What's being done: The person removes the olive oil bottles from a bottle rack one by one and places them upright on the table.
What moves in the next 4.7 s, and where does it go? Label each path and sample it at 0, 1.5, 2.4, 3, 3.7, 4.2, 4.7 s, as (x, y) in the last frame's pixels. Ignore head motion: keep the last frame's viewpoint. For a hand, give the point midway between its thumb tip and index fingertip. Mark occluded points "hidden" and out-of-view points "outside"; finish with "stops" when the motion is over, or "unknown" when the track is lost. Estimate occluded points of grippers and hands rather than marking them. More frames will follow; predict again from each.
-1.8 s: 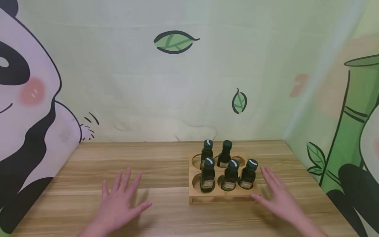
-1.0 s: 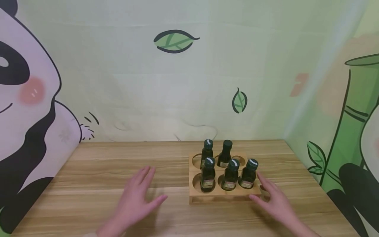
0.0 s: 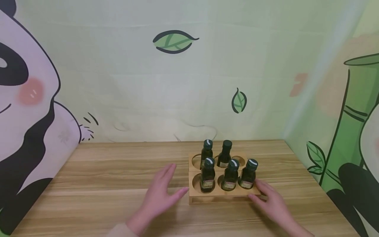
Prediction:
small dark green olive oil bottle: (208, 175) (208, 175) (208, 175) (204, 166) (184, 157) (178, 156) (178, 154)
left hand: (180, 170) (205, 160) (208, 159) (201, 151) (182, 142) (177, 141) (177, 141)

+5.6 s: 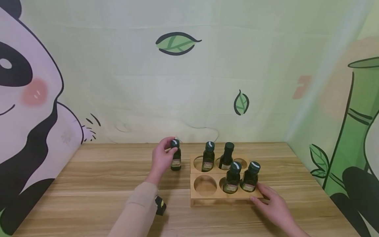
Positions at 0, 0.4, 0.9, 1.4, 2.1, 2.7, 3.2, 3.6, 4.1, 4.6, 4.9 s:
left hand: (175, 141) (175, 140) (175, 140) (172, 142) (169, 148) (178, 153) (190, 156) (198, 153) (204, 147) (206, 147) (207, 146)

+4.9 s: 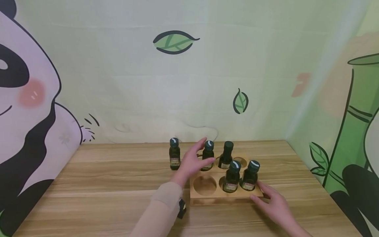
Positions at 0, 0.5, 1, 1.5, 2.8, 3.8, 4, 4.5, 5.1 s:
small dark green olive oil bottle: (208, 155) (208, 155) (207, 156) (205, 156) (198, 153) (179, 157) (176, 159) (165, 158) (160, 158)
left hand: (207, 145) (207, 143) (205, 143) (203, 142) (195, 138) (175, 143) (173, 145) (163, 144) (159, 144)

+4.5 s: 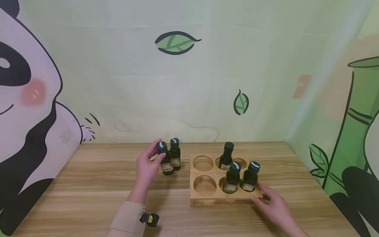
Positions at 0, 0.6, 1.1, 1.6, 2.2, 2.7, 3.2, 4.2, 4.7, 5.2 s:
left hand: (163, 144) (159, 144) (159, 143) (160, 141) (160, 140) (159, 140) (157, 142) (157, 153) (174, 160) (189, 164)

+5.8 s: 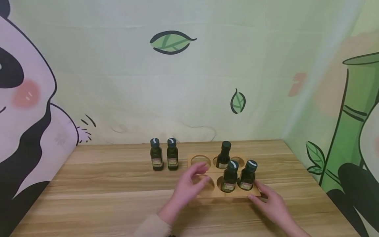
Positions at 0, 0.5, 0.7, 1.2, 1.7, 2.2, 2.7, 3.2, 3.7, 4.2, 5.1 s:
small dark green olive oil bottle: (230, 176) (230, 176) (230, 176) (230, 176) (230, 176) (230, 177) (230, 177) (229, 175) (224, 171) (215, 169) (187, 165)
left hand: (205, 166) (216, 166) (218, 166) (225, 166) (230, 163) (229, 162) (229, 162) (227, 159) (221, 154) (212, 152) (184, 148)

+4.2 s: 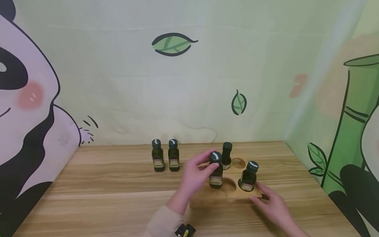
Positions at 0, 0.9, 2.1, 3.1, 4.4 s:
small dark green olive oil bottle: (216, 170) (188, 166) (159, 165) (145, 164) (144, 159)
left hand: (213, 153) (186, 149) (159, 148) (146, 147) (144, 143)

